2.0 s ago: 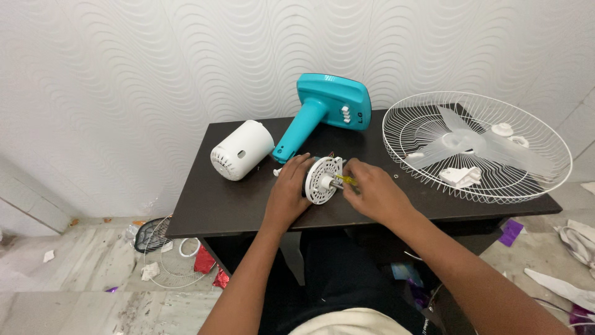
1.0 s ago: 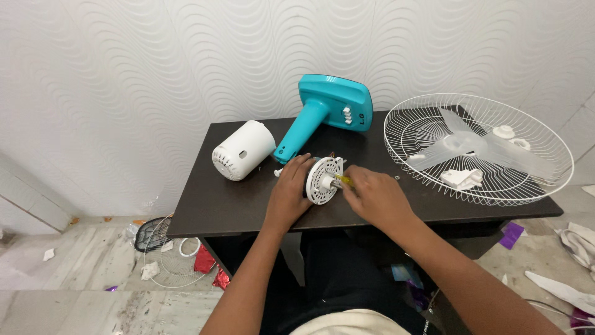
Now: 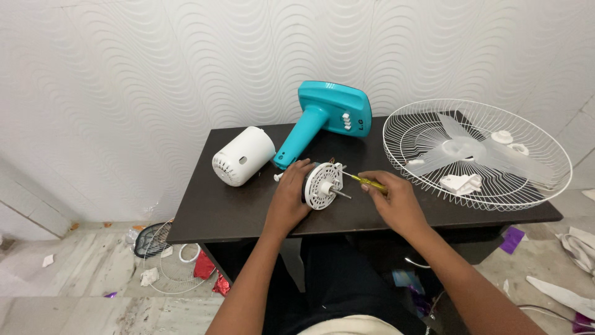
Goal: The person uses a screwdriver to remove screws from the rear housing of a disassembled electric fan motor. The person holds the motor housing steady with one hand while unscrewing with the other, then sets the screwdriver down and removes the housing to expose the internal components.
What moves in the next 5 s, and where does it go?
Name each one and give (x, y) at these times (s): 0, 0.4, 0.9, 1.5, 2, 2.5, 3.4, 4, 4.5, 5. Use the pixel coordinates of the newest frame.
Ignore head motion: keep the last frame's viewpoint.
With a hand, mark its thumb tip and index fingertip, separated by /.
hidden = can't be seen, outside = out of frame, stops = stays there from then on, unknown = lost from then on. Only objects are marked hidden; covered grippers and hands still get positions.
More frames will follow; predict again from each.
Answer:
yellow-handled screwdriver: (367, 182) (353, 187) (350, 186) (355, 187) (349, 185) (344, 184) (347, 184) (350, 186) (349, 185) (353, 182)
right hand: (363, 187)/(359, 175) (364, 197)/(353, 186) (358, 196)/(350, 184) (355, 186)/(352, 182) (356, 194)/(349, 180) (353, 194)/(345, 181) (349, 190)/(354, 184) (349, 193)/(356, 185) (349, 192)/(355, 186) (359, 181)/(364, 192)

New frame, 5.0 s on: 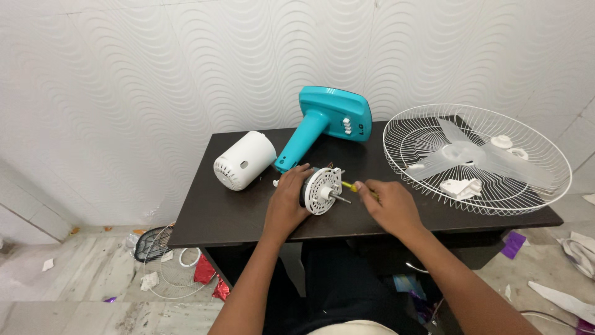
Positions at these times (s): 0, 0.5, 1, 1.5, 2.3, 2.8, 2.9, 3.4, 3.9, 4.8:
fan motor with white round plate: (316, 190) (313, 187) (311, 188) (320, 183) (321, 190) (322, 194) (322, 196) (333, 187) (329, 191) (331, 193)
yellow-handled screwdriver: (351, 187) (368, 186) stops
left hand: (320, 206)/(313, 170) (288, 210)/(277, 174) (268, 198)/(260, 183) (284, 205)/(274, 176) (316, 215)/(304, 188) (309, 201)/(305, 208) (308, 204)/(309, 208) (318, 219)/(304, 175) (336, 218)/(324, 164) (341, 219)/(323, 171)
right hand: (358, 185)/(363, 197) (364, 196)/(375, 172) (318, 208)/(322, 166) (336, 189)/(339, 160) (343, 183)/(333, 170) (338, 182)/(333, 197) (340, 179)/(336, 196) (348, 166)/(342, 196) (342, 173)/(335, 195) (346, 171)/(342, 189)

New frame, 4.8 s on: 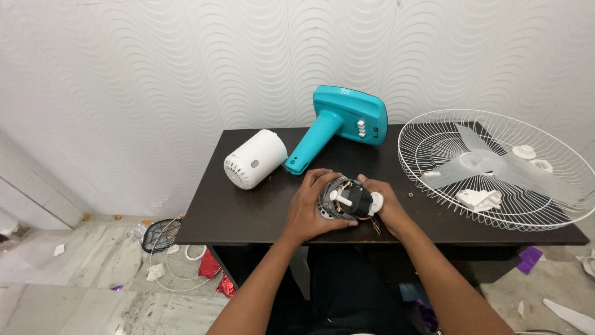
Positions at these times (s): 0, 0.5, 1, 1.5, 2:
fan motor with white round plate: (346, 199) (343, 193) (342, 192) (343, 185) (346, 186)
left hand: (355, 227)/(340, 177) (350, 212)/(329, 171) (344, 212)/(332, 174) (308, 203)/(293, 175) (284, 190)/(277, 173)
right hand: (362, 176)/(357, 195) (351, 207)/(360, 168) (353, 212)/(359, 183) (360, 211)/(368, 186) (360, 212)/(371, 188)

